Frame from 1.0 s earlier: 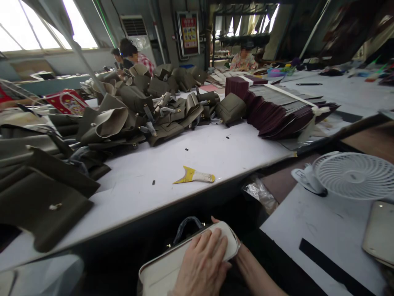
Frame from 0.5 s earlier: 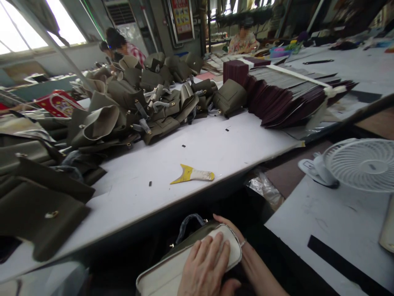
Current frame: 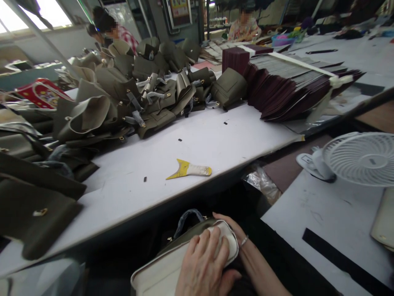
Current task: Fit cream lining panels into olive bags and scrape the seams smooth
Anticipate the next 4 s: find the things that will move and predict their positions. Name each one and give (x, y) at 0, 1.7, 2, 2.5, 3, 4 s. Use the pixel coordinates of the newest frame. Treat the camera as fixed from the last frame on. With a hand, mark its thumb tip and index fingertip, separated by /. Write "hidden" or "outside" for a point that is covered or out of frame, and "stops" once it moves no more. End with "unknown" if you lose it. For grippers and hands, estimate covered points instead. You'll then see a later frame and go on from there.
olive bag: (188, 235) (158, 261) (155, 262) (146, 259) (152, 247) (143, 250)
cream lining panel: (182, 261) (175, 269) (173, 269) (187, 275) (184, 272) (180, 275)
left hand: (238, 275)/(228, 242) (220, 249)/(227, 242) (221, 248)/(223, 244) (212, 234)/(221, 235) (210, 225)/(219, 225) (200, 241)/(203, 229)
right hand: (212, 214)/(211, 223) (230, 233)/(221, 227) (224, 236)/(216, 229) (221, 235)/(214, 235) (217, 233)/(211, 230) (218, 232)/(215, 217)

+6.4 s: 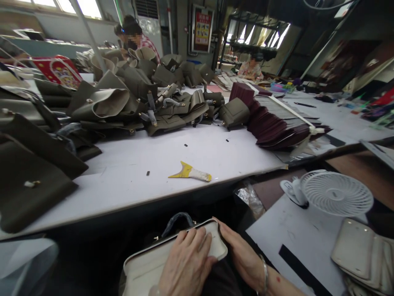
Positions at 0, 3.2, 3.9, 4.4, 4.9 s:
olive bag: (166, 237) (161, 267) (146, 282) (135, 287) outside
cream lining panel: (172, 259) (181, 268) (184, 261) (175, 267) (157, 283)
left hand: (212, 257)/(215, 239) (152, 244)/(159, 247) (153, 240)/(158, 245) (152, 241)/(156, 250) unknown
right hand: (221, 225)/(211, 217) (163, 221)/(177, 236) (155, 228)/(170, 241) (121, 259)/(133, 272) (117, 271)/(116, 267)

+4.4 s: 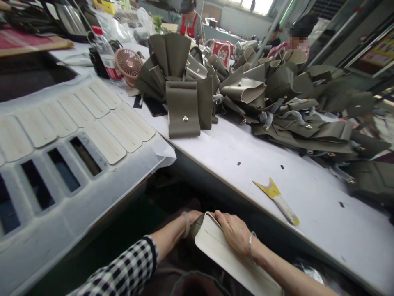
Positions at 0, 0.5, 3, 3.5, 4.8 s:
olive bag: (197, 230) (198, 228) (251, 244) (252, 246) (251, 261)
cream lining panel: (231, 257) (233, 257) (247, 263) (245, 261) (246, 259)
right hand: (216, 210)/(208, 223) (213, 216)/(204, 209) unknown

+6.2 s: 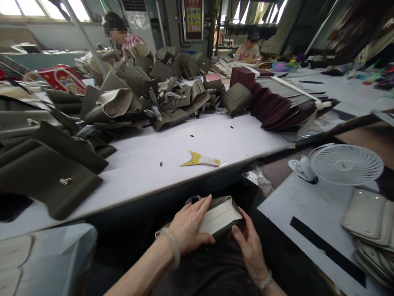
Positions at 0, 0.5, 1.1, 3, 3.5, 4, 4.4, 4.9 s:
olive bag: (219, 230) (211, 228) (200, 224) (201, 210) (202, 210) (203, 209) (202, 209) (199, 209)
cream lining panel: (209, 222) (209, 221) (200, 230) (212, 216) (215, 217) (215, 216) (213, 216) (210, 216)
yellow scraper tool: (200, 160) (200, 160) (247, 170) hidden (256, 240) (247, 232) (244, 230) (233, 226)
left hand: (213, 242)/(211, 197) (229, 230)/(234, 188) (242, 216)/(249, 203) (232, 215)/(245, 214) (237, 216)/(246, 212) (239, 212)/(248, 208) (236, 212)/(248, 203) (233, 214)/(248, 192)
right hand: (235, 225)/(239, 209) (229, 176)/(227, 170) (246, 170)/(241, 169) unknown

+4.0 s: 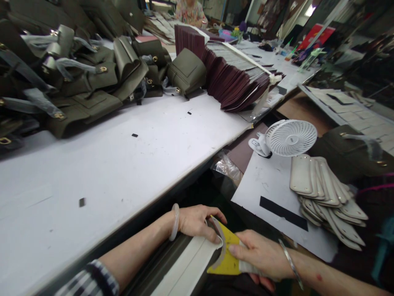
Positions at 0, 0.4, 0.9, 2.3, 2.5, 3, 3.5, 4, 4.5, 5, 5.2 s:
olive bag: (169, 263) (168, 260) (164, 262) (197, 266) (199, 273) (198, 286) (191, 279) (192, 281) (191, 285) (191, 289) outside
cream lining panel: (190, 265) (187, 263) (182, 266) (193, 267) (194, 268) (186, 286) (187, 277) (188, 275) (189, 278) (190, 279) (189, 282)
yellow scraper tool: (231, 253) (227, 253) (214, 255) (191, 207) (190, 210) (201, 203) (210, 212) (212, 212) (214, 213) (216, 215) (218, 218)
left hand: (220, 246)/(227, 225) (216, 247)/(226, 215) (213, 251)/(223, 201) (200, 229)/(209, 220) (200, 230)/(209, 224) (201, 235)/(207, 230) (196, 232)/(186, 200) (196, 232)/(198, 206) (197, 230)/(203, 206) (198, 231)/(204, 211) (200, 231)/(205, 214)
right hand: (229, 247)/(234, 260) (221, 248)/(226, 264) (208, 245)/(215, 271) (193, 219)/(192, 227) (212, 234)/(205, 241) (200, 207)/(203, 210) (215, 211)/(210, 210) (194, 213)/(207, 202) (194, 213)/(205, 204) (197, 215)/(207, 206) (198, 216)/(209, 209)

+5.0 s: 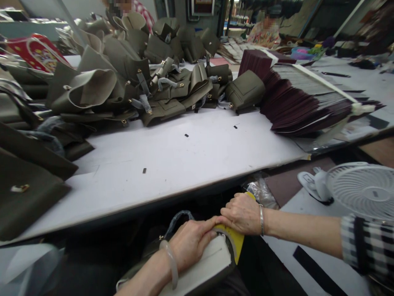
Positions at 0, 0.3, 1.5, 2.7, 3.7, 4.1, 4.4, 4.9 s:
olive bag: (197, 275) (194, 281) (188, 286) outside outside outside outside outside
cream lining panel: (198, 267) (197, 270) (180, 275) outside outside outside outside outside
yellow scraper tool: (235, 232) (236, 235) (231, 220) (219, 226) (109, 284) (109, 282) (116, 277) (122, 276)
left hand: (216, 233)/(226, 220) (217, 234)/(226, 224) (216, 236)/(220, 231) (117, 269)/(130, 239) outside/(93, 285) outside/(80, 295) outside/(96, 287) outside/(109, 287)
right hand: (218, 220)/(229, 218) (218, 221)/(230, 222) (220, 226)/(217, 218) (214, 229)/(210, 216) outside/(109, 274) outside/(106, 277) outside/(110, 273) outside/(117, 271)

